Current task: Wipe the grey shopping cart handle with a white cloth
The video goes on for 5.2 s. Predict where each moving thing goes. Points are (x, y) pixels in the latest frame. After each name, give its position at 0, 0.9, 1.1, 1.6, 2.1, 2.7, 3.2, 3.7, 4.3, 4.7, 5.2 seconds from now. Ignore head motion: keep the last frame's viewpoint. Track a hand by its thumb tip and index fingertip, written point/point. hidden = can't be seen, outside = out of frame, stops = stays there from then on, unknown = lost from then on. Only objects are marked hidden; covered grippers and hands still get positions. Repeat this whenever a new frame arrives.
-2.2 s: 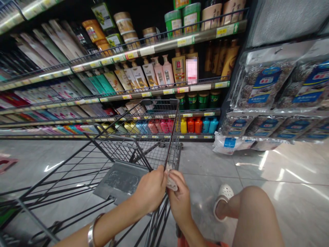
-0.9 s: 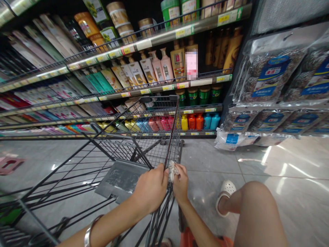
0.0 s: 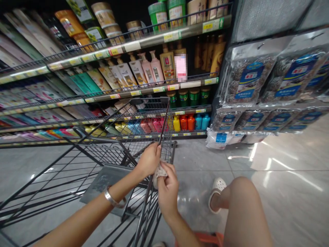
white cloth: (159, 174) (166, 164) (168, 161) (168, 152) (163, 160) (158, 175) (160, 169) (168, 135) (165, 142) (166, 153) (175, 148)
left hand: (160, 146)/(161, 153) (159, 145)/(161, 143) stops
right hand: (161, 172)/(159, 161) (168, 168)/(164, 159) (170, 162)/(168, 157) (167, 153)/(169, 148) (163, 162)/(161, 154) (160, 187)/(158, 173) (165, 167)/(160, 163) (170, 136)/(168, 130) (165, 145)/(163, 141) (164, 158)/(162, 155) (175, 150)/(176, 145)

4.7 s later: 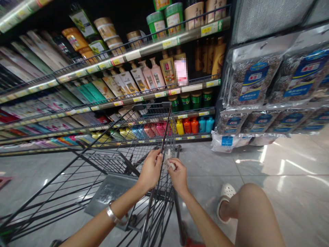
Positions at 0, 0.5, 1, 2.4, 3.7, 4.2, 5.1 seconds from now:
white cloth: (169, 161) (179, 155) (170, 137) (170, 148) (170, 153) (169, 165) (162, 199)
left hand: (161, 155)/(164, 152) (162, 155)/(165, 153) (161, 155)/(165, 153) (161, 155)/(163, 149) (160, 155)/(162, 146) stops
right hand: (168, 166)/(166, 163) (179, 157)/(179, 151) (169, 139)/(168, 132) (174, 155)/(170, 147) (172, 156)/(170, 148) (170, 175)/(165, 165) (165, 212)/(158, 203)

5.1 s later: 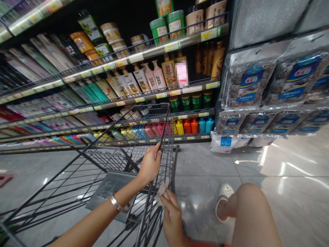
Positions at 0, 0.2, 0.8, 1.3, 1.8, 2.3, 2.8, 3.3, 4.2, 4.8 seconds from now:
white cloth: (162, 193) (164, 187) (165, 172) (157, 198) (156, 201) (156, 203) (166, 170) (161, 156) (163, 138) (164, 140)
grey wire shopping cart: (119, 176) (119, 176) (118, 172) (117, 171) (113, 176) (108, 179) (106, 181) (105, 180) (108, 178) (108, 179)
left hand: (159, 151)/(161, 143) (159, 151)/(161, 143) (157, 145)/(159, 139) (157, 143)/(158, 142) (153, 150)/(155, 156) (152, 153)/(153, 160) (150, 162)/(153, 169) (151, 167)/(156, 172) (152, 165)/(156, 161) (154, 166)/(159, 161)
right hand: (165, 206)/(158, 197) (168, 199)/(161, 191) (168, 176)/(162, 168) (159, 207)/(153, 196) unknown

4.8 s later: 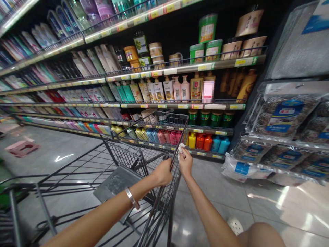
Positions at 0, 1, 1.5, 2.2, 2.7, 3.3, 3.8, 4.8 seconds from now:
white cloth: (181, 150) (186, 166) (187, 167) (188, 154) (170, 171) (165, 170) (177, 161) (204, 150)
grey wire shopping cart: (127, 174) (138, 168) (136, 169) (129, 173) (122, 176) (122, 174) (123, 174) (126, 173)
left hand: (169, 174)/(174, 170) (167, 184)/(175, 182) (152, 183)/(158, 170) (164, 186)/(161, 186) (161, 191)/(160, 187) (157, 185)/(157, 188) (157, 187)/(157, 190) (150, 192)/(147, 197)
right hand: (182, 154)/(179, 148) (186, 174)/(182, 165) (188, 170)/(184, 166) (193, 161)/(185, 152) (171, 182)/(164, 173) (173, 172)/(164, 169) (183, 161)/(177, 162) (209, 152)/(204, 150)

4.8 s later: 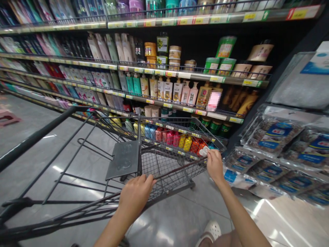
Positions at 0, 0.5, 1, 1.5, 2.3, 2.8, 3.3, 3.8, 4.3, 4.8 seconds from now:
white cloth: (204, 152) (179, 163) (171, 174) (185, 173) (198, 164) (187, 172) (164, 183) (184, 175) (201, 168) (178, 180)
right hand: (209, 154)/(204, 152) (184, 168)/(179, 163) (168, 185)/(163, 183) (183, 177)/(184, 171) (194, 168)/(203, 159) (185, 172)/(187, 168) (164, 187)/(161, 183) (184, 178)/(182, 174) (197, 168)/(201, 167) (174, 181)/(178, 176)

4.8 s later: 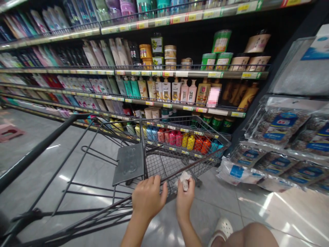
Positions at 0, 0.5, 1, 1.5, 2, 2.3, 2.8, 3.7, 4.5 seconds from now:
white cloth: (185, 180) (170, 194) (175, 195) (213, 175) (193, 187) (186, 190) (183, 189) (186, 191) (177, 190)
left hand: (163, 182)/(159, 187) (160, 186)/(158, 193) (164, 187)/(158, 195) (164, 187)/(158, 195) (165, 186)/(157, 195) (165, 186)/(159, 194) stops
right hand: (180, 181)/(183, 176) (167, 196)/(165, 192) (177, 196)/(174, 192) (209, 176)/(212, 173) (193, 185)/(195, 186) (186, 186)/(186, 187) (183, 189)/(184, 188) (185, 193)/(187, 191) (176, 188)/(179, 189)

